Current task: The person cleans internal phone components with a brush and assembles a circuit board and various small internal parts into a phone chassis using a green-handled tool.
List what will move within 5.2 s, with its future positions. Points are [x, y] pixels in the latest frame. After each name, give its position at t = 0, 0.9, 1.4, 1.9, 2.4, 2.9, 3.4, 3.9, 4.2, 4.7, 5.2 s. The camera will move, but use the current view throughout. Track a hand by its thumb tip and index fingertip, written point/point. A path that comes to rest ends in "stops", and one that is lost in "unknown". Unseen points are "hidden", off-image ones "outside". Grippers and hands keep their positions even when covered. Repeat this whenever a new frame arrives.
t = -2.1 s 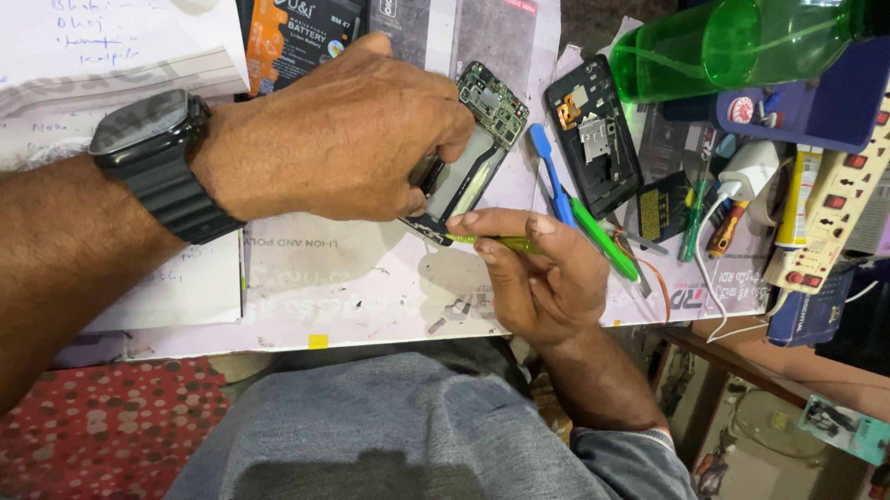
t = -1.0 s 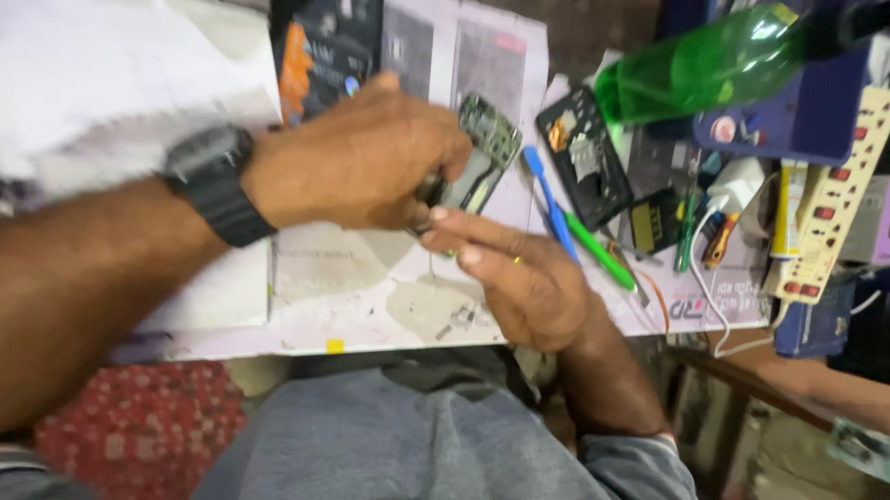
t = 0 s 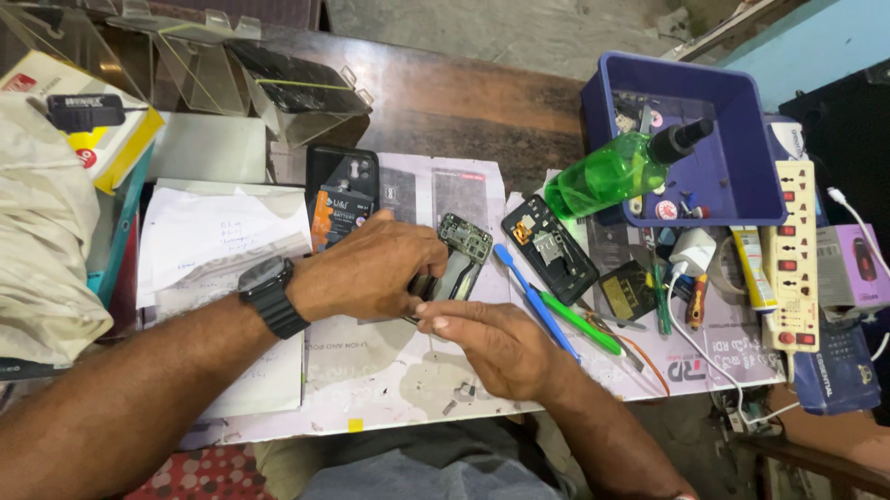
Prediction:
green precision screwdriver: hidden hidden hidden hidden hidden hidden [581, 230] [569, 230] [589, 235] [532, 244] [516, 264]
left hand: [422, 316]/[428, 281] [419, 316]/[427, 283] [419, 318]/[429, 284] [420, 318]/[433, 284] [413, 310]/[414, 279] [415, 307]/[425, 271] [414, 308]/[423, 270] [414, 308]/[424, 271] [416, 304]/[427, 273] [445, 283]/[449, 273] [429, 239]/[434, 233]
right hand: [457, 330]/[441, 318] [444, 343]/[436, 325] [449, 339]/[438, 325] [446, 341]/[442, 325] [434, 339]/[431, 327] [444, 340]/[432, 319] [575, 229]/[600, 199] [558, 229]/[579, 199] [594, 229]/[622, 199] [552, 228]/[575, 193] [527, 254]/[550, 220]

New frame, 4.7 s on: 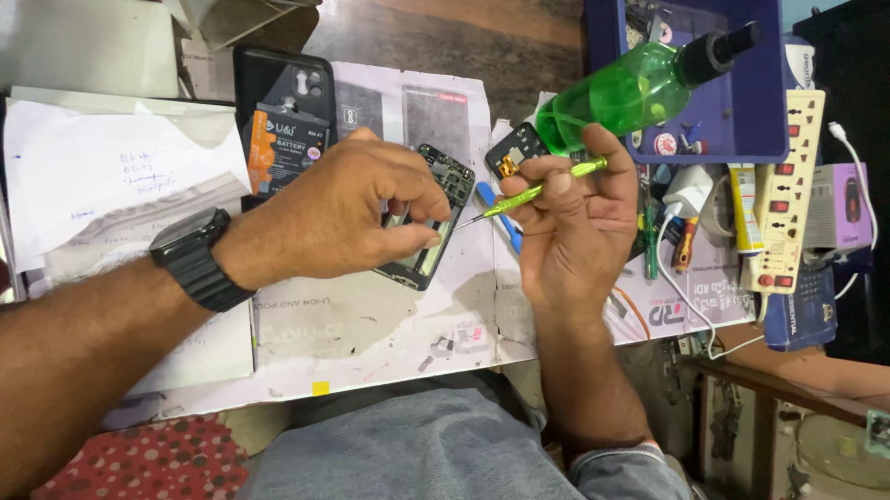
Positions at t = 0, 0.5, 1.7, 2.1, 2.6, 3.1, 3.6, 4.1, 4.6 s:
green precision screwdriver: [535, 192] [516, 217] [542, 235] [545, 235] [538, 237] [529, 233] [486, 216] [566, 235] [584, 252]
left hand: [431, 238]/[435, 226] [411, 182]/[417, 174] unknown
right hand: [564, 174]/[593, 129] [530, 205]/[563, 164] [560, 230]/[604, 201] [563, 232]/[607, 202] [553, 232]/[595, 210] [529, 232]/[567, 214] [486, 220]/[510, 207] [572, 237]/[620, 228] [589, 247]/[637, 241]

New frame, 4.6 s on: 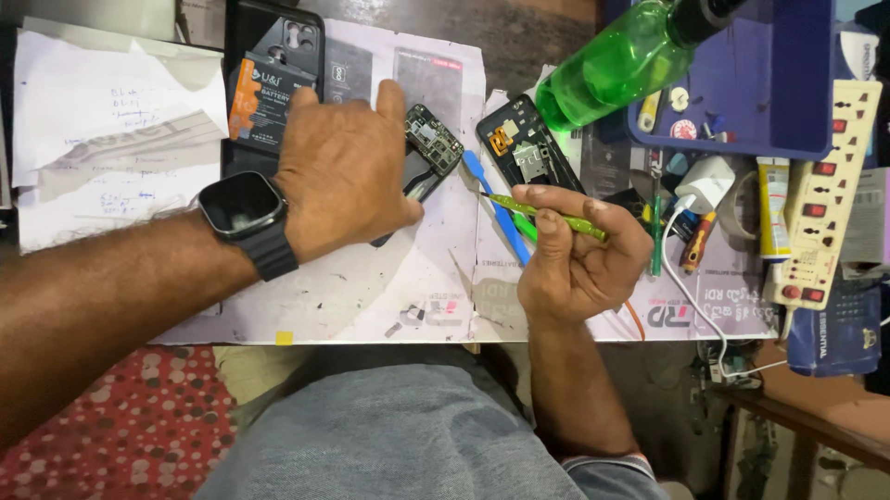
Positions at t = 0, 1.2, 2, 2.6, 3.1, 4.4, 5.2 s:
green precision screwdriver: [545, 215] [524, 215] [505, 224] [415, 210] [405, 202] [422, 209] [460, 195]
open phone chassis with circuit board: [416, 169] [386, 185] [392, 183] [394, 195] [397, 193] stops
left hand: [411, 214]/[379, 121] [392, 168]/[373, 157] [396, 170]/[374, 153] [390, 171]/[374, 151] [379, 161]/[375, 149] [352, 147]/[366, 139] [363, 206]/[375, 192]
right hand: [553, 212]/[598, 204] [530, 213]/[573, 204] [508, 224]/[551, 202] [417, 212]/[439, 182] [408, 205]/[426, 176] [429, 206]/[449, 182] [476, 192]/[509, 173]

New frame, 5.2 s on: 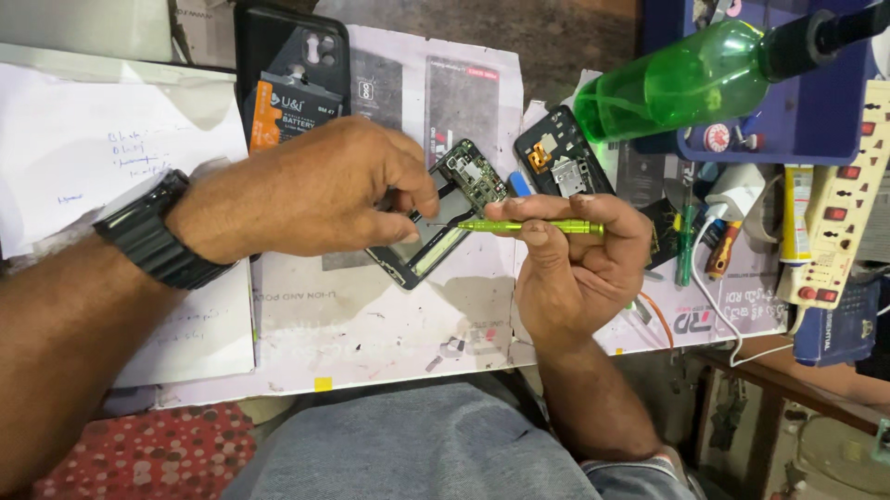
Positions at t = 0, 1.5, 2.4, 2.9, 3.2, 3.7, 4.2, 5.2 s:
green precision screwdriver: [520, 226] [516, 226] [518, 232] [505, 291] [507, 296] [495, 296] [493, 296] [450, 290]
left hand: [411, 236]/[422, 220] [418, 230]/[408, 225] [413, 230]/[409, 213] [394, 247]/[410, 219] [396, 239]/[411, 220] [397, 239]/[415, 218] [396, 240]/[411, 218] [391, 243]/[417, 213]
right hand: [538, 224]/[578, 206] [535, 224]/[576, 209] [535, 231]/[581, 210] [521, 287]/[557, 265] [521, 288]/[552, 269] [504, 290]/[532, 271] [500, 292]/[530, 269] [464, 291]/[466, 277]

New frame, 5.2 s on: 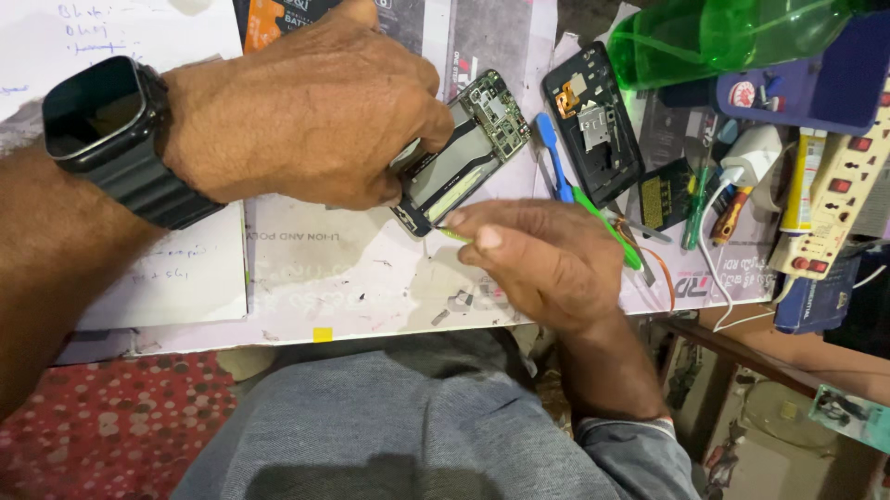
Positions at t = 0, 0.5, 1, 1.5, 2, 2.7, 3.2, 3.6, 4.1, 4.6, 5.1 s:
left hand: [385, 181]/[418, 149] [382, 183]/[388, 164] [393, 183]/[396, 159] [392, 191]/[395, 159] [394, 191]/[402, 161] [389, 190]/[395, 157] [390, 190]/[394, 158] [389, 192]/[388, 158] stops
right hand: [471, 240]/[483, 221] [465, 247]/[478, 220] [488, 231]/[483, 205] [473, 245]/[482, 224] [474, 248]/[481, 222] [474, 238]/[473, 232] [463, 251]/[471, 236] [462, 248]/[474, 232] [473, 238]/[479, 222] [454, 244]/[470, 219] [461, 236]/[469, 224]

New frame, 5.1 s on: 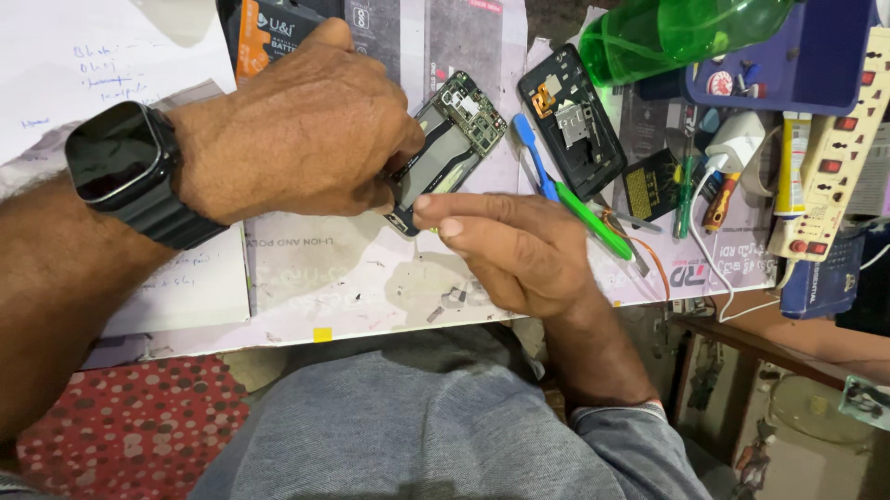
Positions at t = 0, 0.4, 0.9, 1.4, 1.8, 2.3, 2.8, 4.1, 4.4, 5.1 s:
green precision screwdriver: [434, 229] [519, 206] [620, 180] [714, 155] [671, 147] [662, 142] [668, 146] [689, 159] [681, 159] [553, 124]
left hand: [383, 193]/[379, 165] [386, 188]/[383, 158] [379, 190]/[388, 157] [374, 186]/[371, 156] [369, 189]/[368, 157] [373, 190]/[377, 154] [374, 190]/[369, 159] [374, 196]/[375, 163] [391, 199]/[389, 163] [443, 175]/[459, 152]
right hand: [449, 234]/[451, 221] [453, 234]/[446, 222] [451, 249]/[449, 228] [701, 147]/[777, 117] [671, 140]/[727, 114] [652, 133]/[707, 105] [671, 133]/[722, 112] [739, 143]/[772, 112] [733, 141]/[774, 104] [594, 99]/[629, 57]

